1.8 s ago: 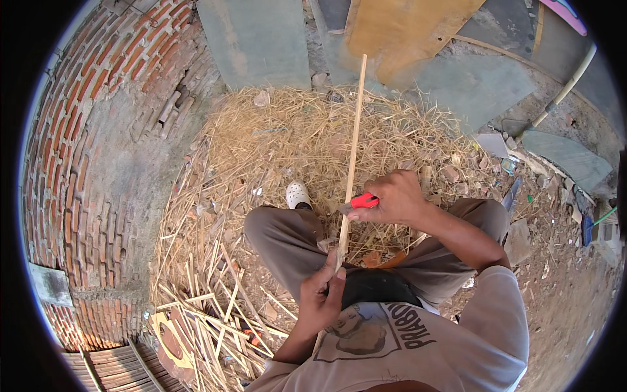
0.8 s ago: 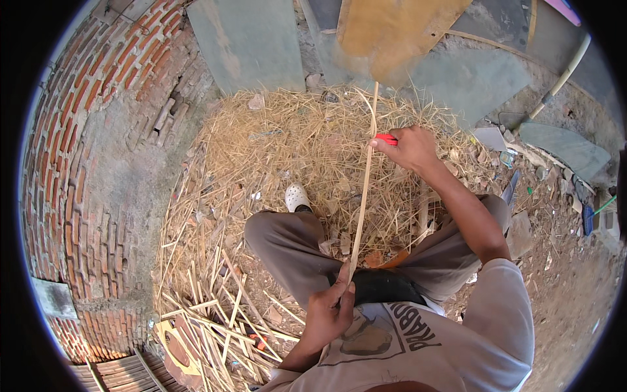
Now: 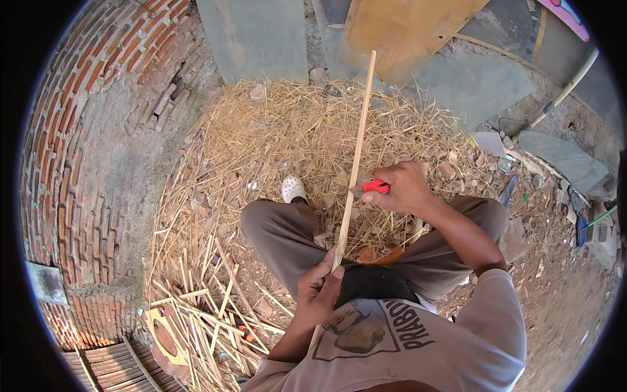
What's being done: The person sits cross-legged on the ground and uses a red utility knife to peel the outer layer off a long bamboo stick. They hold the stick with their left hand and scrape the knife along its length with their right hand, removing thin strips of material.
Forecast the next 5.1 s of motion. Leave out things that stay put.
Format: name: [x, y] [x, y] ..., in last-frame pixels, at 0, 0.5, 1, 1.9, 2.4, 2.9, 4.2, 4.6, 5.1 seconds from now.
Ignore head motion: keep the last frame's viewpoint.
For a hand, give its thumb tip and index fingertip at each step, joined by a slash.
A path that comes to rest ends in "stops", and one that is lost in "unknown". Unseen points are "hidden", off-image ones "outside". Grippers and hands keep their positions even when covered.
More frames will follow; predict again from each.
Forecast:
red utility knife: [375, 186] [380, 166] [415, 111] [378, 159] [368, 191] [393, 136] [364, 177] [407, 112] [420, 102]
long bamboo strip: [352, 188] [360, 194] [377, 199] [354, 194] [351, 197] [365, 200] [344, 194] [372, 202] [342, 203]
left hand: [341, 273]/[338, 246] [346, 278]/[343, 250] [353, 297]/[354, 268] [340, 276]/[339, 251] [341, 285]/[341, 260] [348, 290]/[348, 261] [338, 259]/[334, 236] [350, 282]/[353, 257] [331, 276]/[338, 257]
right hand: [364, 190]/[386, 181] [361, 188]/[386, 176] [399, 110]/[419, 118] [358, 187]/[384, 173] [357, 193]/[386, 182] [379, 138]/[403, 139] [348, 191]/[374, 179] [390, 111]/[411, 123] [407, 98]/[420, 124]

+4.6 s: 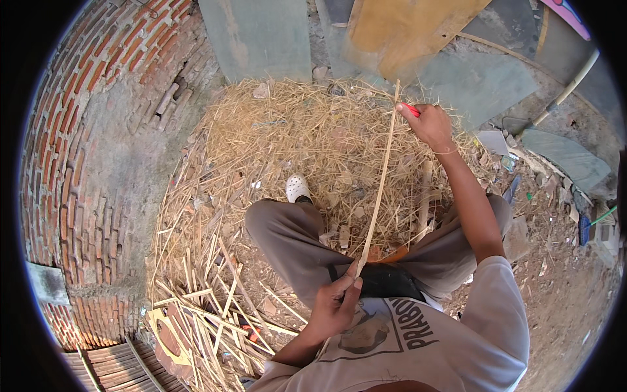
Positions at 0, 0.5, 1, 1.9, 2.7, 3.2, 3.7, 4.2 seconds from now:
red utility knife: [411, 111] [425, 100] [371, 195] [386, 174] [380, 181] [386, 174] [378, 186] [370, 199]
long bamboo strip: [378, 201] [348, 202] [354, 189] [364, 199] [358, 200] [364, 199] [391, 214] [349, 196]
left hand: [357, 281]/[360, 256] [338, 275]/[344, 256] [342, 252]/[346, 231] [342, 255]/[360, 241] [338, 254]/[359, 237] [340, 255]/[363, 243] [342, 292]/[364, 283] [330, 259]/[347, 248]
right hand: [395, 110]/[416, 121] [412, 97]/[424, 123] [358, 208]/[383, 193] [368, 191]/[393, 182] [364, 199]/[393, 189] [372, 184]/[395, 168] [441, 84]/[450, 107] [358, 214]/[385, 197]

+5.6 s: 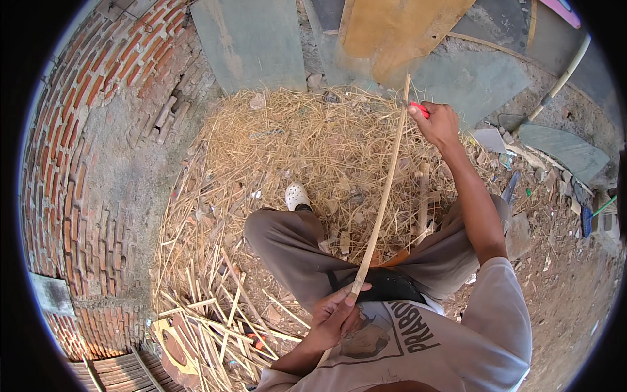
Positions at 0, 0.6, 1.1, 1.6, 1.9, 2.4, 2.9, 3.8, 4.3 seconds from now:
red utility knife: [419, 110] [365, 230] [366, 206] [365, 219] [378, 174] [364, 212] [394, 155] [371, 184] [366, 217]
long bamboo strip: [384, 201] [348, 204] [347, 201] [343, 201] [352, 204] [343, 202] [368, 207] [379, 199] [345, 192]
left hand: [350, 298]/[368, 281] [336, 278]/[346, 262] [338, 272]/[342, 251] [337, 270]/[337, 247] [340, 272]/[340, 251] [337, 273]/[339, 253] [351, 282]/[354, 260] [354, 277]/[354, 252] [342, 258]/[341, 237]
right hand: [405, 108]/[422, 118] [354, 240]/[379, 214] [355, 212]/[382, 194] [353, 239]/[378, 217] [362, 192]/[388, 182] [353, 221]/[378, 204] [372, 173]/[398, 168] [358, 192]/[383, 185] [354, 236]/[379, 208]

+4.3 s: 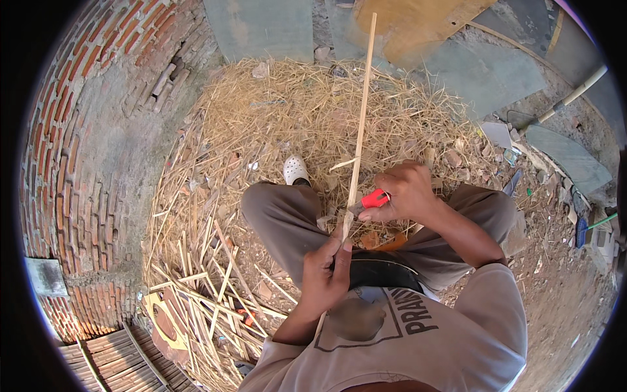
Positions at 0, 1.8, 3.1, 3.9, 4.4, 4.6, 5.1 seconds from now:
red utility knife: [374, 200] [368, 200] [428, 123] [388, 165] [390, 194] [396, 197] [387, 193]
long bamboo strip: [356, 171] [352, 176] [300, 112] [310, 243] [314, 277] stops
long bamboo strip: [277, 286] [277, 286] [277, 286] [277, 286] [294, 293] [289, 281] [166, 252]
left hand: [347, 243]/[347, 220] [345, 244]/[343, 225] [272, 196]/[268, 174] [281, 266]/[277, 259] [303, 297]/[304, 301] [290, 280]/[289, 283] [146, 242]/[152, 239]
right hand: [360, 219]/[388, 191] [354, 222]/[380, 199] [409, 117]/[425, 133] [372, 170]/[395, 172] [376, 197]/[398, 199] [381, 200]/[402, 202] [373, 197]/[392, 199]

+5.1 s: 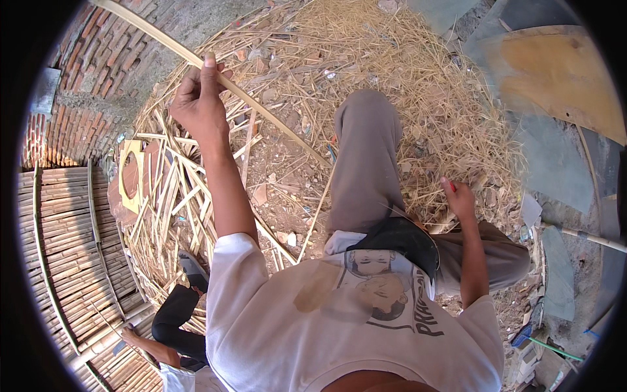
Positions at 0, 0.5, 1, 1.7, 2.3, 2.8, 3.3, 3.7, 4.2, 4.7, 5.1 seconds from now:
red utility knife: [452, 185] [458, 187] [476, 209] [524, 243] [569, 197] [568, 148] [571, 145] [471, 172] [472, 177] [493, 165] [500, 153]
long bamboo strip: [230, 86] [175, 98] [347, 89] [490, 161] [530, 108] [549, 164] [548, 160] [513, 107] [528, 120] [527, 141] [534, 130]
left hand: [209, 60]/[216, 63] [66, 136]/[81, 106] [100, 35]/[143, 39] [479, 104]/[497, 56] [446, 126]/[437, 139] [462, 170]/[460, 187] [454, 196]/[441, 210] [463, 185]/[460, 182] [457, 193]/[452, 185] [446, 211]/[442, 203] [446, 199]/[439, 194]
right hand: [442, 180]/[449, 192] [449, 179]/[452, 190] [450, 212]/[463, 193] [510, 239]/[520, 249] [559, 177]/[555, 183] [571, 126]/[559, 128] [576, 128]/[560, 126] [460, 178]/[477, 177] [462, 182]/[485, 180] [479, 170]/[497, 177] [487, 155]/[505, 166]

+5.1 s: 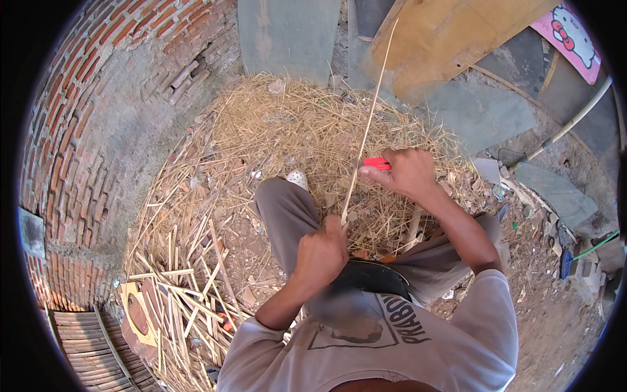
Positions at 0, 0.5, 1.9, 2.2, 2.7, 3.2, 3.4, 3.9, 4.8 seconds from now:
red utility knife: [377, 164] [366, 200] [484, 92] [470, 122] [454, 123] [464, 130] [462, 130] [394, 177] [435, 124]
long bamboo strip: [368, 129] [368, 138] [398, 181] [383, 180] [393, 186] [401, 188] [407, 189] [380, 183] [397, 197]
left hand: [346, 232]/[337, 231] [343, 245]/[335, 241] [307, 297]/[306, 289] [295, 303]/[295, 295] [291, 280]/[286, 277] [367, 227]/[363, 209] [383, 220]/[390, 232] [365, 201]/[373, 221] [370, 252]/[370, 268]
right hand: [362, 176]/[394, 168] [353, 212]/[383, 196] [474, 79]/[485, 101] [484, 103]/[459, 116] [446, 109]/[447, 121] [459, 112]/[457, 125] [459, 112]/[452, 123] [383, 184]/[406, 181] [429, 118]/[440, 128]

